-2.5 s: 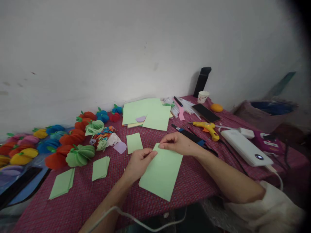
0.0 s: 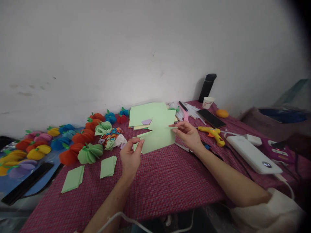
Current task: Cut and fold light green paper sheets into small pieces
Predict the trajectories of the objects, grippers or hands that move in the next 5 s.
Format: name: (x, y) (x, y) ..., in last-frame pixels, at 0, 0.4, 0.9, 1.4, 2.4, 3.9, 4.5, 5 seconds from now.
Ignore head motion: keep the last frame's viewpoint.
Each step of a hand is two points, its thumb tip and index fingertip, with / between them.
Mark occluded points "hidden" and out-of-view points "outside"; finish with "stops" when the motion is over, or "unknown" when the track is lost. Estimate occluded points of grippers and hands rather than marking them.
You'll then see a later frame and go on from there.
light green paper sheet: (156, 138) (156, 137) (158, 138) (159, 138) (159, 139) (159, 152) (152, 150) (156, 160)
left hand: (142, 141)/(140, 141) (142, 142)/(141, 141) (142, 142)/(141, 142) (143, 142)/(141, 143) (143, 142)/(140, 143) (156, 140)/(154, 149) (142, 139)/(141, 148) (145, 147)/(145, 154)
right hand: (174, 130)/(177, 128) (177, 130)/(179, 125) (177, 130)/(176, 129) (177, 129)/(179, 129) (177, 129)/(176, 128) (158, 136)/(158, 138) (154, 139)/(153, 138) (158, 158)/(159, 156)

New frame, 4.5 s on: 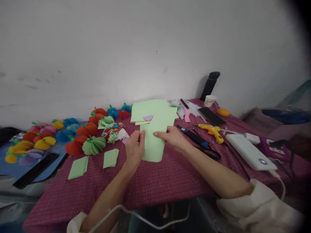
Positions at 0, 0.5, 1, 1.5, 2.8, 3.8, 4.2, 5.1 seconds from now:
light green paper sheet: (153, 143) (156, 153) (158, 158) stops
left hand: (143, 133)/(143, 141) (146, 141)/(146, 148) (149, 147)/(147, 150) (150, 147)/(147, 149) (149, 147)/(147, 150) (149, 148)/(144, 145) (152, 153)/(154, 149) (152, 159)/(152, 151)
right hand: (155, 133)/(154, 132) (158, 151)/(159, 150) (169, 151)/(166, 145) (156, 183)/(156, 157) (164, 155)/(165, 143) (156, 155)/(153, 149) (156, 155)/(152, 149) (156, 155)/(161, 141)

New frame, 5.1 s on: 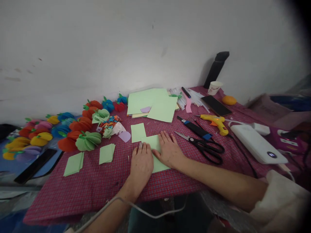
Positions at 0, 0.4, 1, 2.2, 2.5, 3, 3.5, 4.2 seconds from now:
left hand: (149, 154)/(150, 146) (150, 149)/(151, 140) (148, 149)/(151, 142) (148, 149)/(152, 141) (149, 149)/(152, 143) (149, 149)/(153, 141) stops
right hand: (154, 149)/(159, 135) (154, 151)/(159, 134) (155, 133)/(155, 122) (149, 135)/(150, 124) (151, 140)/(151, 127) (162, 162)/(157, 146) (154, 155)/(153, 142) (163, 144)/(159, 135)

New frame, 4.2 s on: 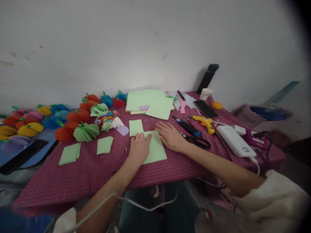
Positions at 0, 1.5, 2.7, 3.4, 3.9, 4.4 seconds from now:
left hand: (146, 142)/(151, 135) (162, 147)/(157, 135) (159, 147)/(153, 135) (156, 145)/(152, 134) (168, 144)/(163, 132) (165, 140)/(162, 129)
right hand: (159, 138)/(156, 130) (160, 135)/(157, 127) (158, 141)/(155, 133) (172, 178)/(163, 162) (172, 183)/(164, 162) (170, 169)/(164, 155)

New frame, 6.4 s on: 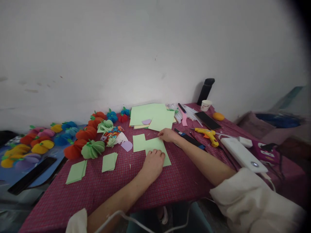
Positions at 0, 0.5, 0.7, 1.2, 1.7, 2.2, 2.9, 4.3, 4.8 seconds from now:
black and blue utility knife: (191, 140) (191, 140) (191, 140) (189, 138) (192, 163) (185, 156) stops
left hand: (162, 159)/(164, 158) (156, 148)/(160, 146) (160, 151)/(165, 148) (162, 156)/(167, 150) (153, 157)/(159, 147) (154, 174)/(160, 154) (154, 161)/(156, 161) (157, 156)/(158, 158) (157, 156)/(158, 157)
right hand: (160, 137)/(159, 136) (194, 143)/(191, 138) (201, 146)/(198, 141) (189, 142)/(188, 135) (197, 169)/(186, 156) (189, 162)/(183, 150) (168, 168)/(167, 163) (190, 157)/(189, 151) (185, 163)/(181, 152)

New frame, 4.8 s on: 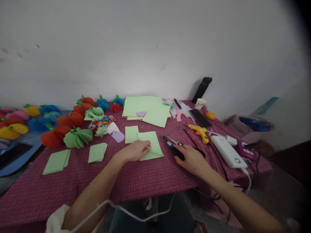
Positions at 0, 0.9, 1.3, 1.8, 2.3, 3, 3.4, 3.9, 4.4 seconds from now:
black and blue utility knife: (177, 151) (172, 172) (174, 170) (176, 168) (174, 166) (173, 163) (173, 161) (172, 158) (172, 156)
left hand: (150, 149)/(151, 150) (159, 147)/(160, 140) (161, 152)/(160, 141) stops
right hand: (177, 157)/(175, 146) (174, 178)/(167, 164) (176, 177)/(169, 163) (179, 176)/(171, 162) (177, 171)/(169, 159) (174, 167)/(167, 156) (174, 165)/(168, 154) (173, 162)/(168, 152) (172, 160)/(167, 151)

